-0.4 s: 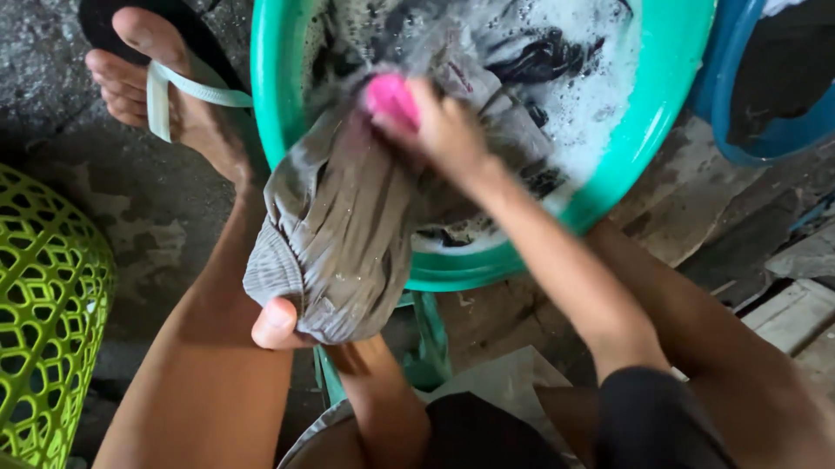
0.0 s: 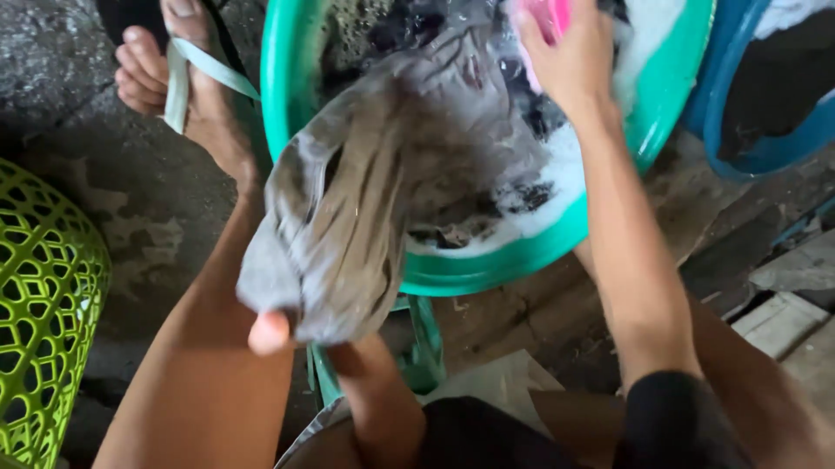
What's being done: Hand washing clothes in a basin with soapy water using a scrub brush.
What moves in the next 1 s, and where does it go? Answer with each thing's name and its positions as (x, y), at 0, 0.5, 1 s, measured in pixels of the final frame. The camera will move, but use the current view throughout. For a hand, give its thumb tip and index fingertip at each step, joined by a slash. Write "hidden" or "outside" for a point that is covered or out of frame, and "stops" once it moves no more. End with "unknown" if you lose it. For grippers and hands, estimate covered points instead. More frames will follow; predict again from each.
pink scrub brush: (544, 23) (342, 131) (526, 35)
wet gray garment: (361, 189) (345, 220) (364, 198)
left hand: (158, 64)/(125, 66) (182, 41)/(170, 57) (179, 34)/(178, 58)
right hand: (527, 19)/outside (357, 138)/(351, 106) (515, 13)/(535, 16)

